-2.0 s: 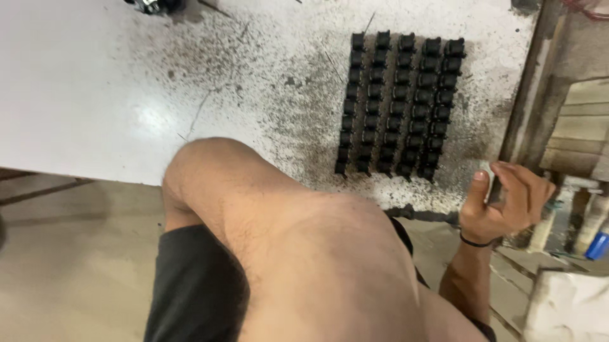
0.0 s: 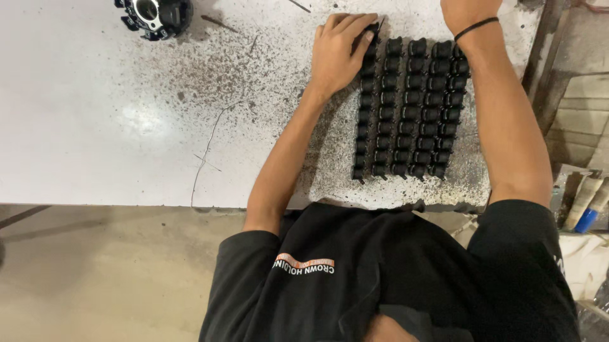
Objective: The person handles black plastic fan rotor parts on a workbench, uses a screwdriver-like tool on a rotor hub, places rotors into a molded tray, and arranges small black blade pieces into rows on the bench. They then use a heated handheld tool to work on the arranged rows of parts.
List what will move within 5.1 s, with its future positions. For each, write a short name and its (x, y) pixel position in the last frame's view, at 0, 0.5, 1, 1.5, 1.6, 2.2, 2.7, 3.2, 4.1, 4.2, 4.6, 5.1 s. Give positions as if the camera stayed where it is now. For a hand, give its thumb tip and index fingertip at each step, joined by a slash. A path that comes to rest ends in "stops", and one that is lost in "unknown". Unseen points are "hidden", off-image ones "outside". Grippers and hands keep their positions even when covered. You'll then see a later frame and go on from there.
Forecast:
soldering iron with blue and cream handle: (597, 204) (597, 204) (597, 204) (597, 204) (597, 204) (597, 204) (597, 204) (597, 204) (559, 204) (554, 221) (496, 253) (489, 208)
thin solder wire: (207, 152) (207, 152) (207, 152) (219, 221) (236, 251) (270, 229) (364, 280) (484, 234) (542, 266) (549, 264) outside (542, 218)
small black coil piece: hidden outside (396, 29) (396, 29) (396, 29) (396, 29) (396, 29) (396, 29) (396, 29) (396, 29) (396, 29) hidden
left hand: (369, 34)/(374, 16) (363, 30)/(367, 8) (225, 116)/(197, 97) (227, 194)/(230, 189) (244, 205)/(248, 201) (222, 202)/(225, 207) (294, 222)/(296, 208) (376, 219)/(398, 209) (399, 230)/(409, 232) (401, 226)/(411, 228) (444, 242)/(450, 245) (447, 227)/(461, 222)

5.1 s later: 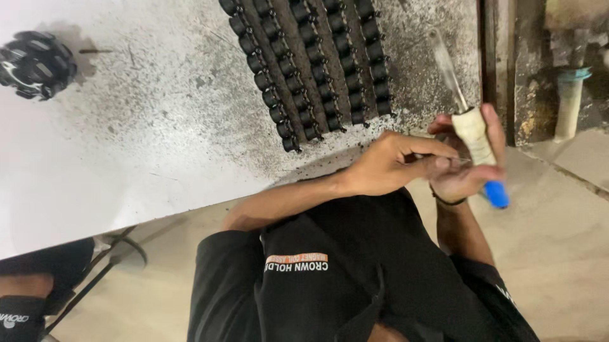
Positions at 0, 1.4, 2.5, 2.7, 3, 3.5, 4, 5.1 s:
soldering iron with blue and cream handle: (472, 133) (495, 172) (500, 162) (493, 153) (476, 159) (462, 154) (504, 135) (506, 108)
thin solder wire: (457, 160) (379, 113) (388, 89) (398, 97) (394, 95) (316, 151) (295, 131) (311, 127)
left hand: (437, 166)/(455, 155) (361, 122)/(367, 103) (371, 97)/(380, 77) (383, 108)/(389, 91) (381, 113)/(386, 93) (396, 108)/(400, 91) (366, 78)/(380, 56) (379, 70)/(388, 51)
right hand: (490, 173)/(490, 108) (497, 180)/(512, 165) (503, 173)/(509, 154) (499, 166)/(505, 144) (474, 172)/(489, 150) (464, 167)/(474, 145) (514, 148)/(536, 129) (523, 123)/(545, 101)

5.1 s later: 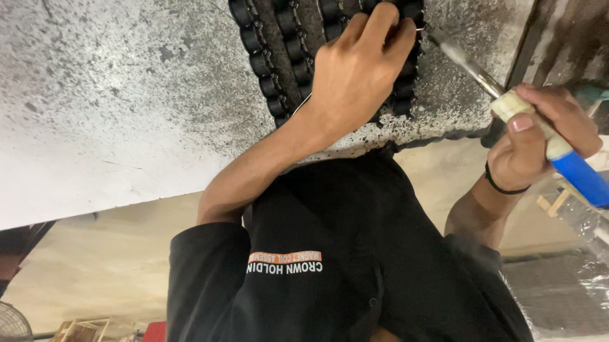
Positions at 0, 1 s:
soldering iron with blue and cream handle: (516, 108) (538, 77)
thin solder wire: (303, 104) (282, 87)
left hand: (389, 41)/(405, 20) (383, 9)/outside
right hand: (523, 121)/(549, 102) (551, 86)/(580, 62)

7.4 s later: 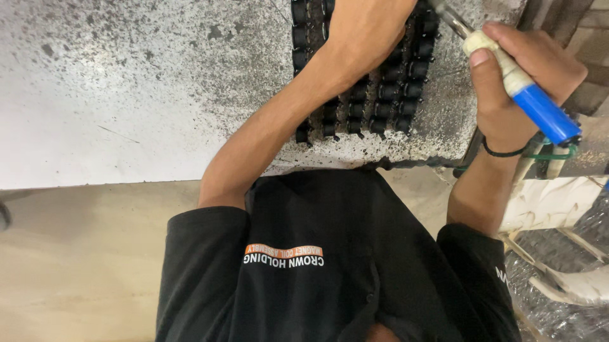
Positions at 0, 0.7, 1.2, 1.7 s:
soldering iron with blue and cream handle: (487, 51) (485, 87) (490, 79) (475, 112)
thin solder wire: hidden (405, 19) (405, 31) (405, 43)
right hand: (476, 53)/(493, 33) (489, 92)/(509, 75) (486, 87)/(504, 64) (479, 117)/(486, 95)

